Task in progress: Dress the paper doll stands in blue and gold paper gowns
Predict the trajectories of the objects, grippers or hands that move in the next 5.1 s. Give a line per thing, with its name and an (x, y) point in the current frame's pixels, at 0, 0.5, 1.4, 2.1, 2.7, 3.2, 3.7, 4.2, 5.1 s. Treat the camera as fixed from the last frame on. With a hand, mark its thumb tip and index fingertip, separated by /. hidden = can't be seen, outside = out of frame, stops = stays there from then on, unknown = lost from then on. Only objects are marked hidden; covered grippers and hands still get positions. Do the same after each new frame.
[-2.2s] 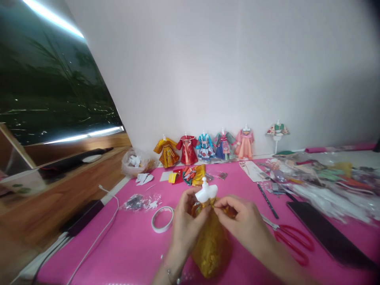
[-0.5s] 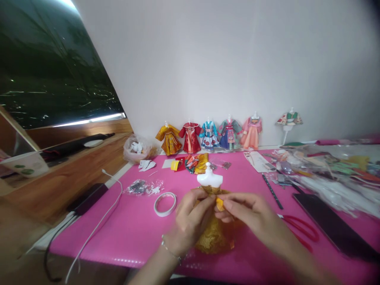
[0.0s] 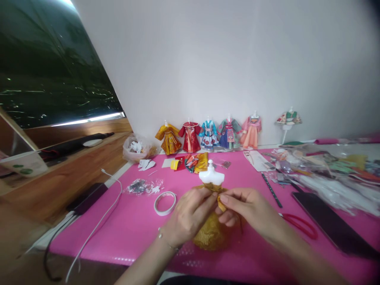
white doll stand: (211, 177) (211, 176) (209, 177) (212, 178) (218, 174) (216, 174) (217, 174) (215, 175) (218, 172)
gold paper skirt: (212, 226) (213, 224) (210, 220) (208, 221) (212, 215) (212, 215) (216, 217) stops
left hand: (210, 206)/(220, 197) (207, 201)/(216, 197) (210, 192)/(206, 200) (212, 188)/(206, 200) (208, 191)/(207, 204) (210, 191)/(206, 201) (212, 188)/(204, 209) (215, 191)/(208, 208) (214, 185)/(208, 208)
right hand: (218, 194)/(217, 207) (218, 200)/(212, 203) (227, 204)/(223, 208) (218, 199)/(212, 197) (220, 195)/(215, 197) (221, 195)/(213, 196) (221, 196)/(218, 200) (222, 195)/(219, 201) (220, 194)/(217, 197)

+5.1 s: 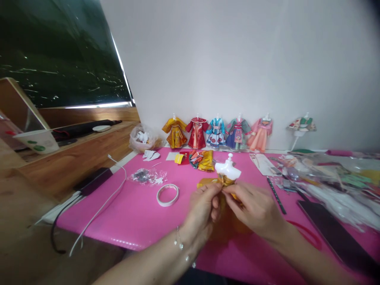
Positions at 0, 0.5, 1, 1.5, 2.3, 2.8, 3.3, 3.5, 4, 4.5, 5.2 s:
left hand: (223, 182)/(215, 204) (223, 185)/(220, 193) (222, 188)/(223, 191) (223, 191)/(223, 192) (224, 194)/(225, 197) (225, 194)/(225, 198) (226, 196)/(227, 199) (226, 195)/(227, 202) (227, 195)/(229, 202) (227, 196)/(226, 199) (227, 199)/(219, 196)

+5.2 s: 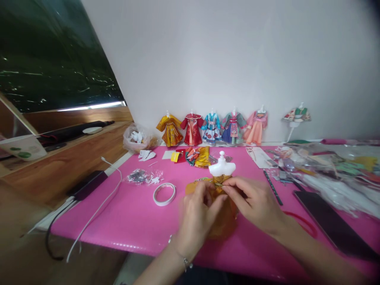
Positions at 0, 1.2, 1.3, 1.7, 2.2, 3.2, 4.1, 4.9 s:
gold paper skirt: (224, 212) (221, 208) (221, 208) (221, 208) (221, 209) (220, 201) (225, 203) (231, 213)
left hand: (221, 196)/(214, 193) (212, 188)/(205, 198) (212, 188)/(205, 199) (211, 188)/(204, 199) (217, 186)/(209, 179) (213, 180)/(211, 173) (228, 161)/(214, 158) (230, 143)/(223, 147)
right hand: (226, 187)/(224, 191) (236, 182)/(234, 185) (236, 181)/(234, 185) (236, 181)/(235, 186) (234, 186)/(230, 188) (226, 215)/(220, 207) (232, 231)/(228, 234) (263, 220)/(260, 224)

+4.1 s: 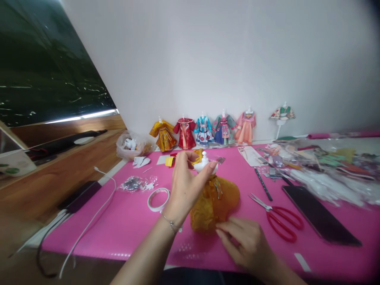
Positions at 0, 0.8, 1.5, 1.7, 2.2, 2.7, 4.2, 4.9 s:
white doll stand: (205, 165) (206, 164) (214, 166) (215, 170) (220, 176) (221, 175) (220, 174) (219, 173)
gold paper skirt: (213, 203) (217, 212) (222, 211) (223, 214) (223, 218) (223, 218) (225, 221) (222, 218)
left hand: (212, 163)/(200, 161) (211, 146)/(206, 151) (219, 151)/(216, 150) (220, 156)/(217, 155) (218, 173)/(217, 166) (222, 178)/(217, 169) (221, 185)/(217, 168) (219, 187)/(216, 169)
right hand: (222, 230)/(218, 233) (249, 217)/(246, 221) (253, 205)/(249, 207) (237, 192)/(234, 187) (221, 192)/(216, 183) (223, 190)/(216, 183) (226, 187)/(223, 171) (223, 181)/(221, 164)

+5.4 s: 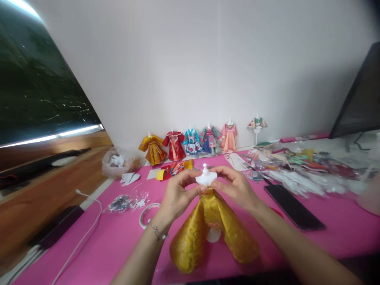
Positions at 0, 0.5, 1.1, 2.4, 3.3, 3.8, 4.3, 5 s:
white doll stand: (206, 178) (205, 176) (206, 175) (206, 179) (204, 183) (192, 184) stops
gold paper skirt: (211, 218) (211, 218) (210, 219) (209, 219) (209, 237) (194, 229) (195, 227) (192, 227)
left hand: (209, 189)/(204, 177) (209, 187)/(201, 176) (211, 187)/(202, 177) (205, 185)/(201, 175) (209, 191)/(204, 173) (196, 199)/(195, 175) stops
right hand: (210, 183)/(209, 174) (208, 184)/(207, 173) (207, 183)/(209, 174) (219, 179)/(212, 175) (214, 199)/(213, 194) (209, 200)/(209, 199) (204, 193)/(203, 197) (205, 194)/(203, 195)

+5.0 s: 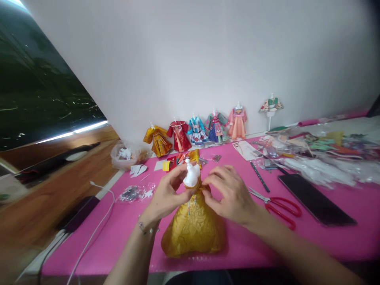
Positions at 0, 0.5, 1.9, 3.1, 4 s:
white doll stand: (191, 175) (190, 176) (166, 145) (215, 144) (234, 116)
gold paper skirt: (195, 223) (195, 223) (183, 191) (222, 187) (245, 142)
left hand: (198, 191)/(196, 166) (196, 191)/(196, 167) (177, 156)/(170, 142) (222, 155)/(216, 143) (239, 120)/(236, 118)
right hand: (208, 187)/(206, 189) (217, 181)/(213, 176) (218, 196)/(222, 200) (217, 161)/(216, 156) (239, 119)/(234, 118)

